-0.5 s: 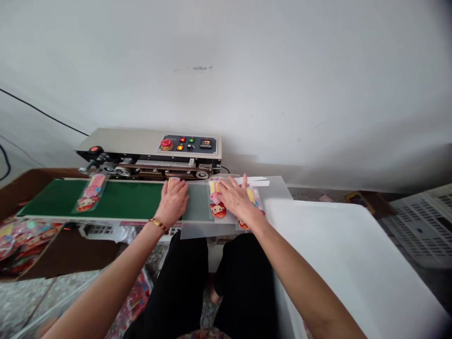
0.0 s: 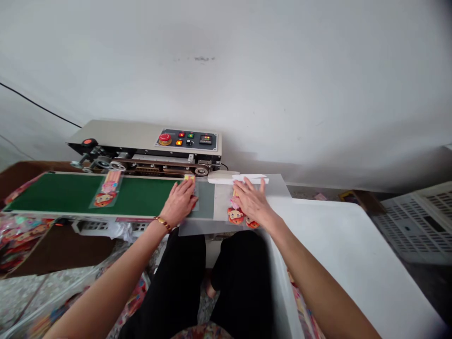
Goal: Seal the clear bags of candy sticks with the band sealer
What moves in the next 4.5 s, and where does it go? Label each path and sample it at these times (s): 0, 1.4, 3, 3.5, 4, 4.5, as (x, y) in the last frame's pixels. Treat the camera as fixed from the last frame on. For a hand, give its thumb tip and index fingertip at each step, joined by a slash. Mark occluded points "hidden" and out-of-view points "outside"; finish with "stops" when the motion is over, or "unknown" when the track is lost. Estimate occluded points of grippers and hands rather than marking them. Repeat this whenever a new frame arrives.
clear bag of yellow candy sticks: (236, 206) (115, 190) hidden hidden hidden hidden
bunch of bagged candy sticks with blue labels: hidden hidden (283, 296) (282, 297) (282, 290) (283, 277)
left hand: (193, 197)/(197, 183) (196, 198)/(200, 188) (225, 272)/(231, 258) (230, 279)/(234, 261) (251, 280)/(256, 261) (270, 263)/(277, 250)
right hand: (235, 195)/(231, 188) (237, 198)/(233, 186) (277, 283)/(283, 286) (271, 287)/(277, 284) unknown

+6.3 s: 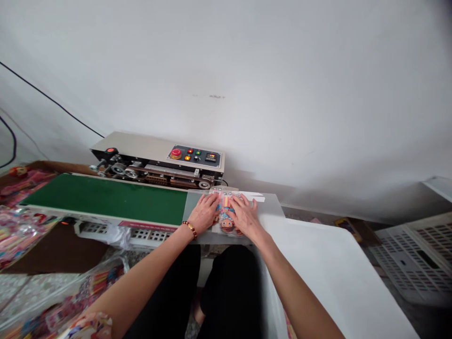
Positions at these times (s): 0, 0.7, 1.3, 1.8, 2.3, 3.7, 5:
candy stick bag with blue label: hidden (215, 214) (199, 218) (198, 225) (209, 208) (89, 188) hidden
candy stick bag with blue label: hidden hidden hidden hidden hidden (214, 209) (109, 190)
left hand: (218, 211)/(221, 200) (218, 214)/(217, 198) (210, 194)/(206, 197) (207, 200)/(202, 204) (213, 208)/(218, 198) (191, 204)/(197, 194) (189, 206)/(194, 194)
right hand: (230, 208)/(227, 200) (225, 191)/(218, 191) (218, 191)/(214, 188) (211, 201)/(209, 195) (221, 189)/(217, 185) (218, 205)/(215, 199) (218, 206)/(215, 198)

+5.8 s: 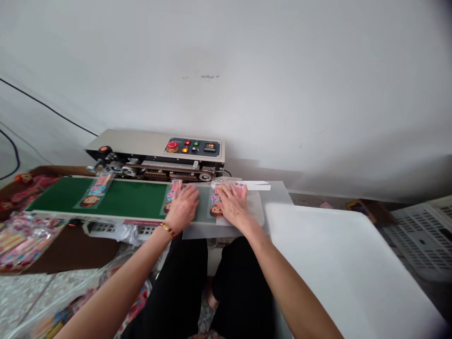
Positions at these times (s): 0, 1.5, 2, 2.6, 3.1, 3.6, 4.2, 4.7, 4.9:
bunch of bagged pink candy sticks: hidden outside outside outside (255, 283) (209, 220) (233, 206) (238, 204) (239, 206)
right hand: (219, 199)/(216, 188) outside outside outside (261, 264)/(252, 260) (216, 223)/(213, 202) (237, 203)/(240, 196) (245, 197)/(255, 189) (244, 194)/(249, 183)

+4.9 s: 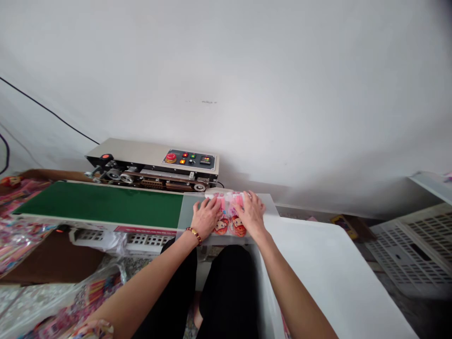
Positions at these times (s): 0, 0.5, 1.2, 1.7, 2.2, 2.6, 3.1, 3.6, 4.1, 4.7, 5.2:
bunch of bagged pink candy sticks: (230, 215) (223, 213) (226, 214) (228, 215) (228, 215) (231, 218) (231, 216) (230, 214) (240, 215) (238, 214) (248, 214)
clear bag of pink candy sticks: hidden hidden hidden hidden hidden (204, 212) (202, 211) (175, 205) (119, 198) (119, 198) hidden
clear bag of pink candy sticks: hidden hidden hidden hidden hidden hidden hidden (208, 212) (208, 211) (206, 210) (159, 202)
clear bag of pink candy sticks: hidden hidden hidden hidden hidden hidden hidden hidden (227, 220) (227, 218) (207, 211)
left hand: (219, 213)/(223, 204) (211, 211)/(214, 200) (207, 210)/(209, 200) (207, 207)/(209, 199) (209, 206)/(211, 202) (210, 213)/(214, 203) (211, 210)/(214, 202) (187, 206)/(193, 200) (207, 215)/(212, 205) (206, 215)/(210, 204) (190, 209)/(194, 203)
right hand: (235, 204)/(240, 194) (222, 207)/(220, 199) (220, 210)/(216, 205) (218, 208)/(215, 206) (217, 202)/(211, 201) (215, 196)/(210, 196) (223, 201)/(215, 199) (215, 205)/(210, 202) (217, 197)/(211, 195) (227, 202)/(219, 198) (210, 205)/(207, 198)

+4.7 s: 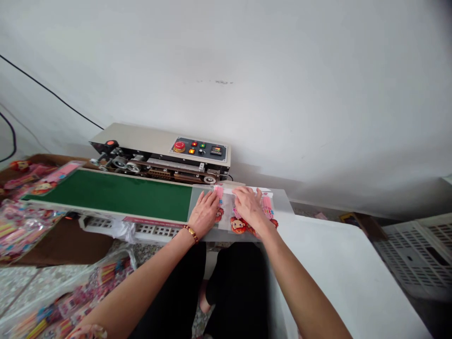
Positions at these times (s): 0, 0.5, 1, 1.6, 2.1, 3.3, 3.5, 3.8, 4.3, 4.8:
bunch of bagged pink candy sticks: (251, 211) (264, 212) (264, 212) (264, 212) (257, 214) (255, 214) (255, 215) (239, 209) (241, 214) (240, 215)
clear bag of pink candy sticks: (217, 204) (168, 194) (168, 194) hidden hidden hidden hidden hidden hidden hidden
clear bag of pink candy sticks: (239, 214) (219, 207) (221, 205) (221, 205) (206, 201) (78, 177) (78, 177) hidden hidden hidden
clear bag of pink candy sticks: hidden hidden hidden hidden hidden (205, 200) (183, 196) (150, 192) (150, 192) hidden
left hand: (216, 209)/(220, 198) (200, 203)/(204, 196) (219, 212)/(223, 200) (220, 212)/(223, 199) (206, 208)/(210, 198) (206, 207)/(210, 195) (187, 202)/(189, 193) (220, 210)/(225, 202) (216, 206)/(220, 200) (220, 210)/(224, 199)
right hand: (240, 197)/(231, 192) (221, 199)/(218, 191) (225, 187)/(219, 189) (236, 193)/(225, 187) (257, 205)/(251, 195) (256, 204)/(249, 198) (264, 213)/(254, 202) (231, 200)/(227, 191) (244, 201)/(238, 197) (226, 186)/(219, 186)

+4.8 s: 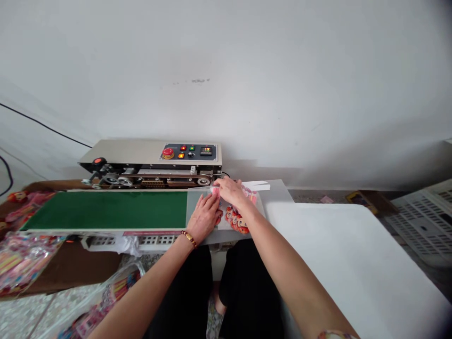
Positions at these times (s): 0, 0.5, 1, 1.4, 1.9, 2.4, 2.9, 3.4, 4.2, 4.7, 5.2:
bunch of bagged pink candy sticks: (239, 213) (241, 212) (233, 210) (231, 211) (230, 211) (230, 211) (230, 211) (230, 211) (230, 211) (230, 211) (231, 207)
clear bag of pink candy sticks: (215, 205) (204, 202) (146, 204) (146, 204) (146, 204) hidden hidden hidden hidden hidden hidden
clear bag of pink candy sticks: hidden hidden (222, 209) (215, 206) (212, 206) (199, 204) (205, 216) (200, 225) (202, 224) (212, 207) (206, 203)
left hand: (218, 211)/(221, 199) (205, 207)/(208, 198) (220, 210)/(224, 202) (217, 210)/(219, 199) (214, 205)/(206, 187) (202, 194)/(199, 191) (205, 201)/(203, 201) (207, 202)/(202, 205) (209, 199)/(205, 199) (206, 196)/(208, 190) (207, 207)/(210, 196)
right hand: (221, 186)/(214, 187) (247, 198)/(242, 190) (235, 193)/(229, 189) (232, 190)/(226, 192) (218, 185)/(215, 184) (207, 192)/(210, 195) (210, 198)/(213, 202) (208, 201)/(209, 204) (210, 201)/(212, 205) (221, 187)/(221, 193) (241, 195)/(240, 189)

